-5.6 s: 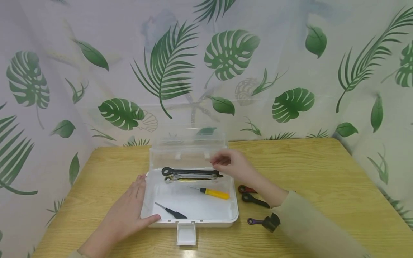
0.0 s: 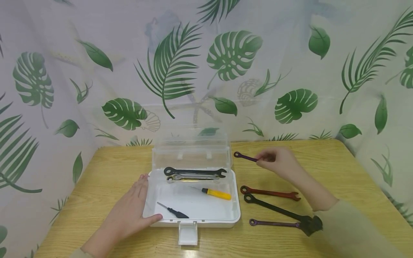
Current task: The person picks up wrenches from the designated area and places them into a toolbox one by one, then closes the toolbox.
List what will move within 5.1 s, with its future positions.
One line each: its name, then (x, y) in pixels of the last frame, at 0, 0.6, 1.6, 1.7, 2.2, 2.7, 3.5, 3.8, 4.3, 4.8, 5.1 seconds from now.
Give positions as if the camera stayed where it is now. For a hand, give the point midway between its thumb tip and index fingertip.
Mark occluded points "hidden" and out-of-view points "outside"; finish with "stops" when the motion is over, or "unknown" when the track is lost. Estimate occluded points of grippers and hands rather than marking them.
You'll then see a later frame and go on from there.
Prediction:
small purple wrench: (257, 161) (240, 157) (207, 164) (205, 167) (200, 172) stops
right hand: (258, 159) (243, 156) (214, 163) (212, 164) (207, 168) (205, 165) (218, 161) (228, 160) (242, 163) (253, 168) (259, 174)

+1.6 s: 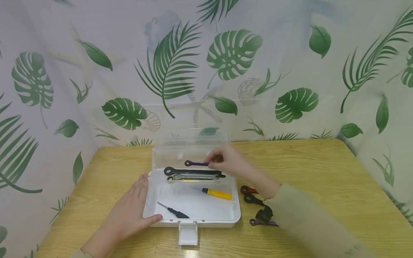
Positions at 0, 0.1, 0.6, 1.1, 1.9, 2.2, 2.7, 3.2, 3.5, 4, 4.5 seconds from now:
small purple wrench: (207, 164) (205, 166) (200, 172) stops
red wrench: (252, 191) (252, 191) (252, 191) (252, 191) (252, 191) (252, 191) (252, 191) (252, 191) (252, 191) (252, 191) (272, 187)
right hand: (214, 162) (212, 164) (208, 167) (206, 165) (218, 161) (228, 160) (242, 162) (254, 168) (259, 173) (264, 180) (267, 186)

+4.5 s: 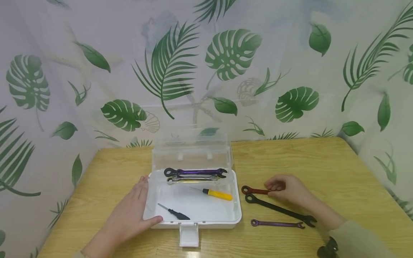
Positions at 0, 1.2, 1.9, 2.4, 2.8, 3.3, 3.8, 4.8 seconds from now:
red wrench: (270, 192) (271, 193) (270, 184) (261, 169) (247, 163) (228, 157) (210, 159) (195, 166)
right hand: (268, 186) (268, 190) (268, 181) (261, 167) (248, 161) (232, 156) (215, 158) (200, 163)

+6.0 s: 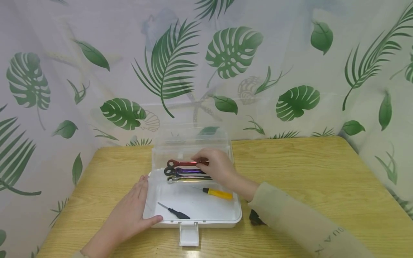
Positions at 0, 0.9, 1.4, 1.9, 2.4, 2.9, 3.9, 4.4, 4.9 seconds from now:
right hand: (202, 160) (216, 157) (233, 156) (252, 157) (269, 163) (276, 177) (276, 195) (276, 201) (276, 202)

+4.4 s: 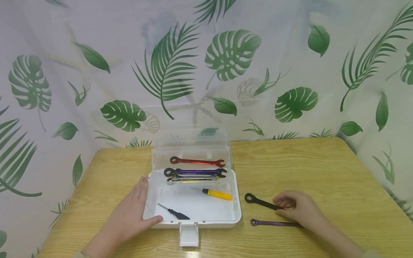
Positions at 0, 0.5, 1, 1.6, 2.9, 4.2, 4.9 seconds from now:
large black wrench: (279, 209) (281, 211) (281, 212) (282, 209) (275, 180) (232, 166) (205, 163)
right hand: (275, 201) (275, 202) (275, 204) (274, 202) (271, 175) (233, 163) (209, 161)

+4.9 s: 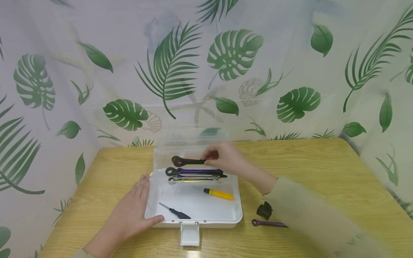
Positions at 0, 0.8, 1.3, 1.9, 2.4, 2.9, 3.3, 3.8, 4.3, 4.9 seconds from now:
large black wrench: (206, 162) (196, 167) (196, 167) (198, 163) stops
right hand: (210, 160) (201, 163) (202, 162) (204, 158) (217, 151) (234, 153) (247, 158) (259, 165) (266, 181) (273, 201)

